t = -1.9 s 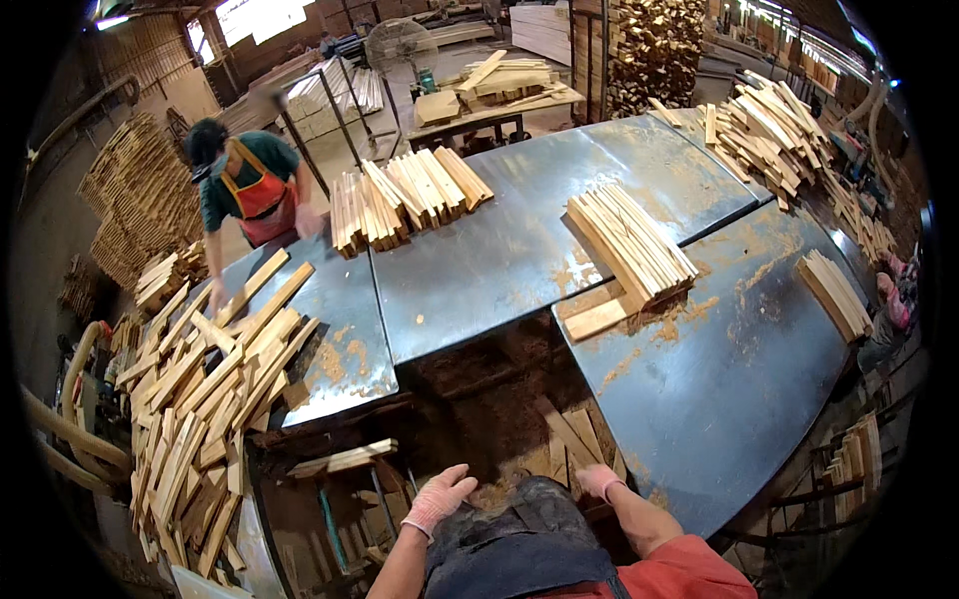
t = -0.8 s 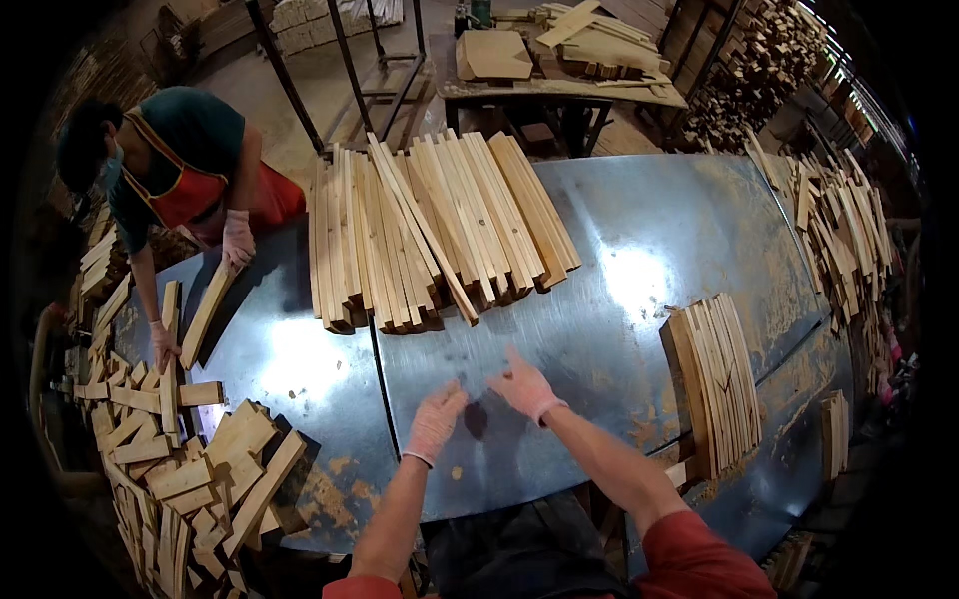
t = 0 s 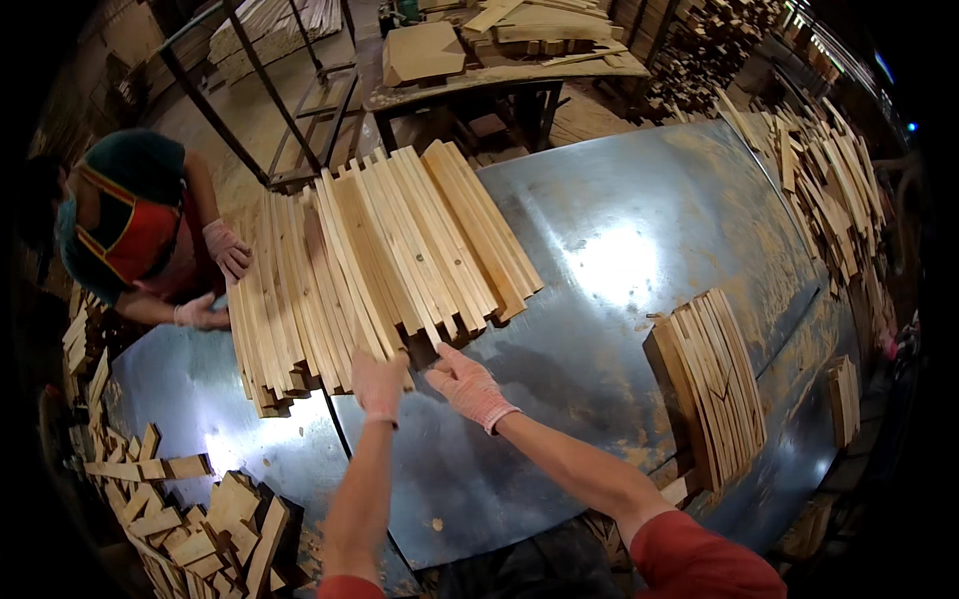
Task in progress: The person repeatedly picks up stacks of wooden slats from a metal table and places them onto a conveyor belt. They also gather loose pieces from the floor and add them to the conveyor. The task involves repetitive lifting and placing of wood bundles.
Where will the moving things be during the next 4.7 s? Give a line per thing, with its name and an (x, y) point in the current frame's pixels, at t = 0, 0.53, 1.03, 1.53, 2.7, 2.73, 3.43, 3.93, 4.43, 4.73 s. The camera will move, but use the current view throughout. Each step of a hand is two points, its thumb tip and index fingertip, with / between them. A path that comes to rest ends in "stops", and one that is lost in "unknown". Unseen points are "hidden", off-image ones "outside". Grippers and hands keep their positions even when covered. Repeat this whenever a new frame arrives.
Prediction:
small bunch of wooden slats: (360, 270) (473, 382) (676, 401) (668, 391) (664, 365) stops
wide bundle of wooden slats: (424, 244) (424, 244) (424, 244) (424, 244) (424, 244) (400, 259) (399, 264) (442, 318) (494, 417) (493, 419)
left hand: (404, 356)/(375, 352) (518, 490)/(490, 465) (530, 506)/(521, 484) (525, 508)/(517, 489) (357, 379)/(337, 377) (356, 380)/(338, 376) (373, 347)/(336, 352) (415, 417)/(376, 407) (429, 519)/(403, 501) (406, 462)/(382, 448)
right hand: (428, 377)/(441, 347) (473, 421)/(489, 392) (669, 447)/(687, 426) (670, 441)/(692, 418) (515, 263)/(522, 256) (509, 267)/(518, 256) (483, 228)/(505, 230) (542, 310)/(558, 314) (610, 407)/(607, 395) (591, 370)/(592, 351)

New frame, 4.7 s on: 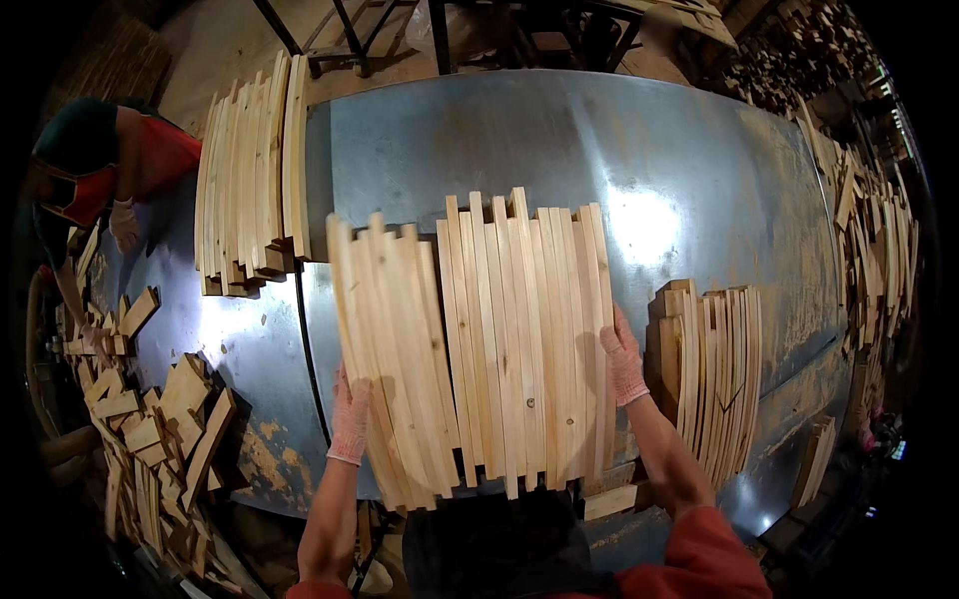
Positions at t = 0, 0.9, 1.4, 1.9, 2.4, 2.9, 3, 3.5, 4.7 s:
wide bundle of wooden slats: (479, 352) (475, 411) (316, 520) outside outside outside outside outside outside
left hand: (369, 378)/(347, 355) (371, 477)/(361, 445) outside outside outside outside outside outside outside
right hand: (606, 327)/(611, 305) (603, 389)/(593, 367) (441, 547)/(433, 526) outside outside outside outside outside outside

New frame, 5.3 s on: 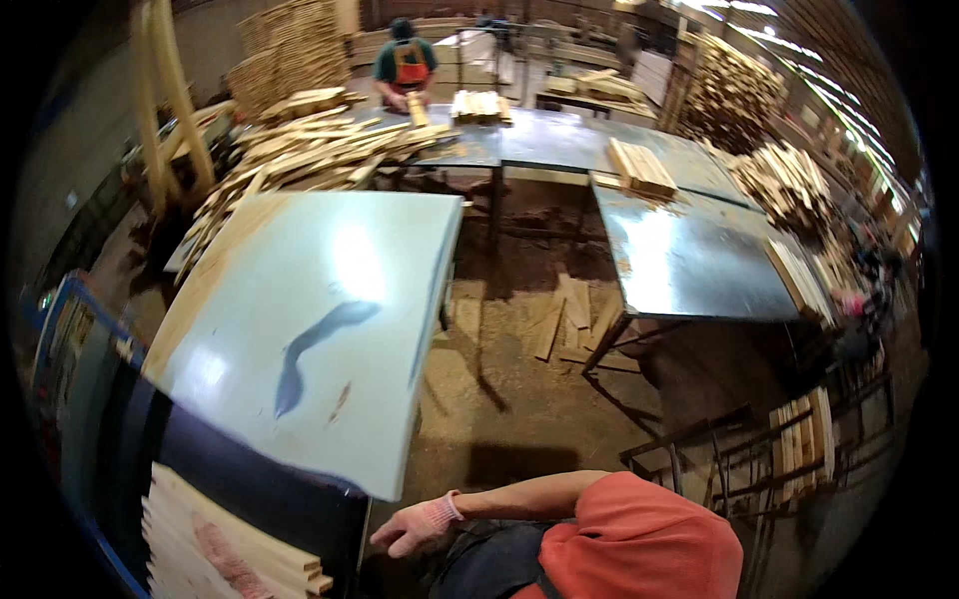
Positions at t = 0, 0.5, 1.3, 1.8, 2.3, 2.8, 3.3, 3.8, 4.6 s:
left hand: (217, 532)/(200, 516) (452, 416)/(456, 417) (481, 349)/(478, 364) (501, 296)/(497, 297) (489, 280)/(485, 290) (515, 319)/(511, 327) (549, 346)/(536, 348) (554, 351)/(543, 351) (572, 328)/(563, 332)
right hand: (393, 554)/(372, 543) (572, 430)/(565, 426) (607, 407)/(604, 407) (570, 356)/(569, 369) (570, 302)/(575, 316) (568, 326)/(578, 339) (587, 349)/(605, 352) (582, 345)/(597, 342) (590, 367)/(591, 371)

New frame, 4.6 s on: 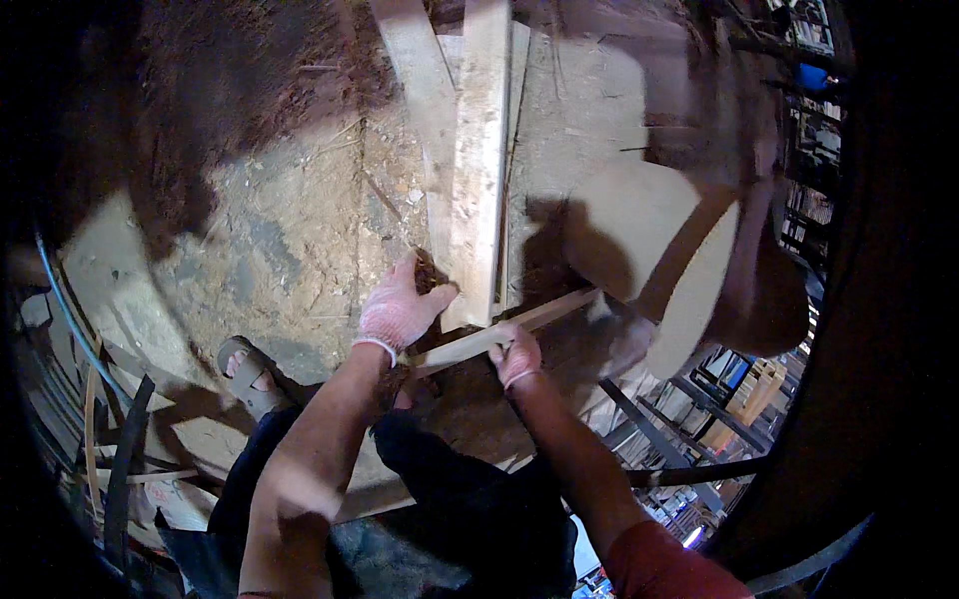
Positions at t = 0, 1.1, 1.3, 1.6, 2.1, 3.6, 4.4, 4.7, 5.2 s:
bunch of flat wooden boards: (477, 172) (468, 165) (466, 169) (465, 169) (438, 187) hidden hidden hidden hidden
left hand: (454, 293)/(419, 265) (467, 223)/(453, 221) (458, 220)/(450, 221) (463, 226)/(452, 228) (427, 235)/(421, 243) unknown
right hand: (501, 323)/(502, 323) (507, 212)/(497, 221) (505, 212)/(491, 230) (498, 220)/(490, 237) (458, 238)/(433, 236) unknown

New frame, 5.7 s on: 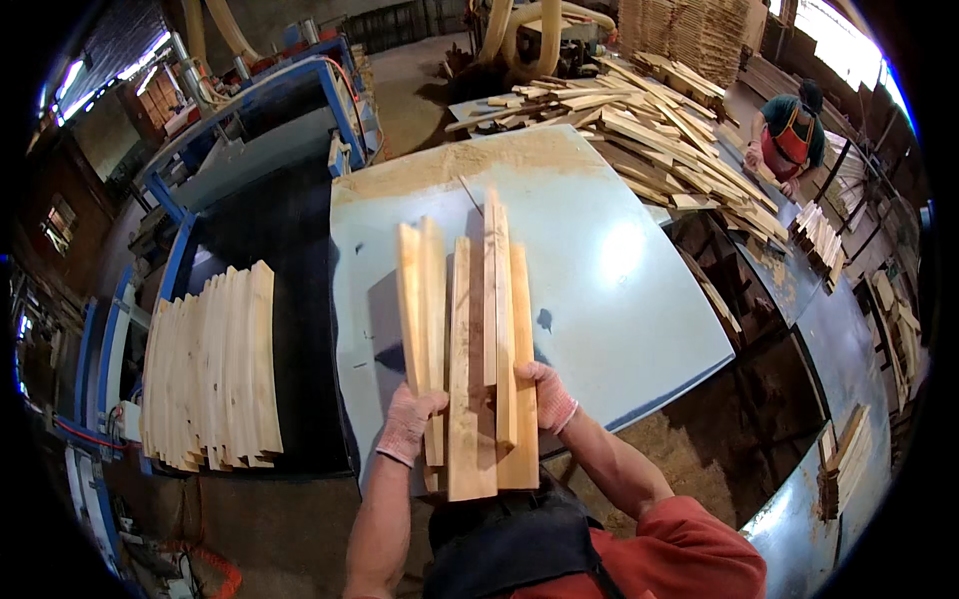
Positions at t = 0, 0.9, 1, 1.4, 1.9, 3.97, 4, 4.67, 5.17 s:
bunch of flat wooden boards: (470, 352) (520, 323) (523, 325) (540, 319) (481, 325) hidden hidden hidden hidden
thin bent wood splinter: hidden hidden hidden hidden hidden (593, 283) (610, 293) hidden hidden
left hand: (444, 396)/(443, 383) (525, 372)/(509, 356) (527, 366)/(500, 348) (529, 353)/(475, 301) (416, 361)/(394, 324) (381, 420)/(381, 393) (392, 415)/(389, 386) (681, 356)/(681, 322) (753, 374)/(748, 361)
right hand: (523, 368)/(493, 366) (539, 339)/(541, 326) (541, 342)/(543, 332) (576, 324)/(582, 319) (537, 333)/(539, 324) (607, 348)/(607, 341) (629, 367)/(630, 360) (555, 580)/(550, 581) (636, 553)/(634, 558)

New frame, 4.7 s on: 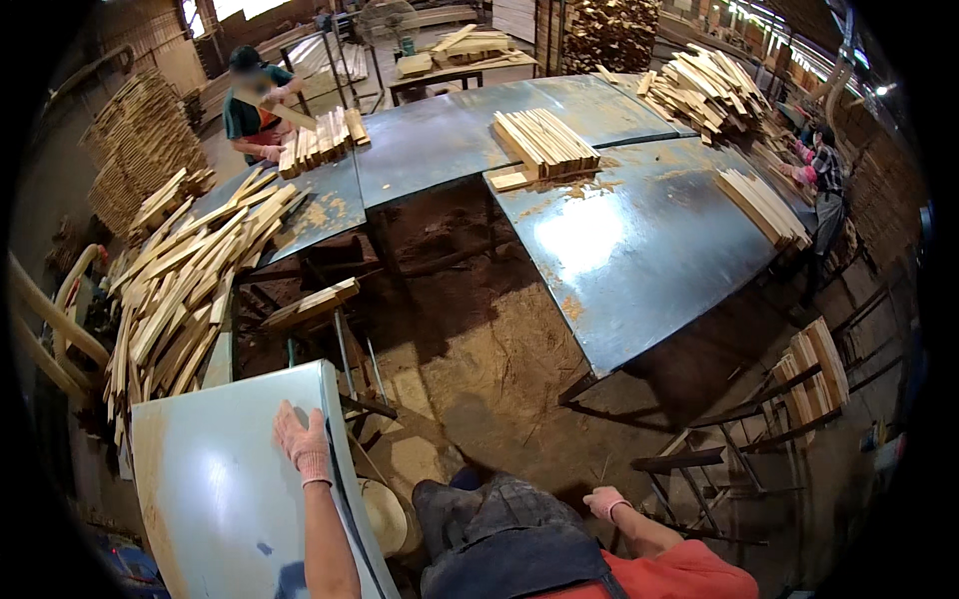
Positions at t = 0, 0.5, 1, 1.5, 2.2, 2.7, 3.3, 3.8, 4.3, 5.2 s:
bundle of wooden slats with a broad board: (336, 135) (336, 135) (336, 135) (336, 135) (336, 135) (390, 126) (388, 130) (392, 132) (407, 159) (401, 189)
left hand: (316, 415)/(286, 403) (365, 314)/(356, 310) (385, 339)/(384, 343) (387, 296)/(386, 304) (381, 158)/(376, 164) (377, 146)/(363, 154) (378, 145)/(359, 152) (379, 147)/(365, 151) (394, 186)/(380, 190) (379, 203)/(366, 203)
right hand: (585, 504)/(588, 504) (564, 425)/(570, 425) (510, 320)/(515, 321) (472, 204)/(477, 207) (443, 143)/(452, 148) (422, 121)/(433, 125) (413, 119)/(423, 122) (415, 121)/(420, 124) (437, 153)/(450, 155) (442, 188)/(457, 196)

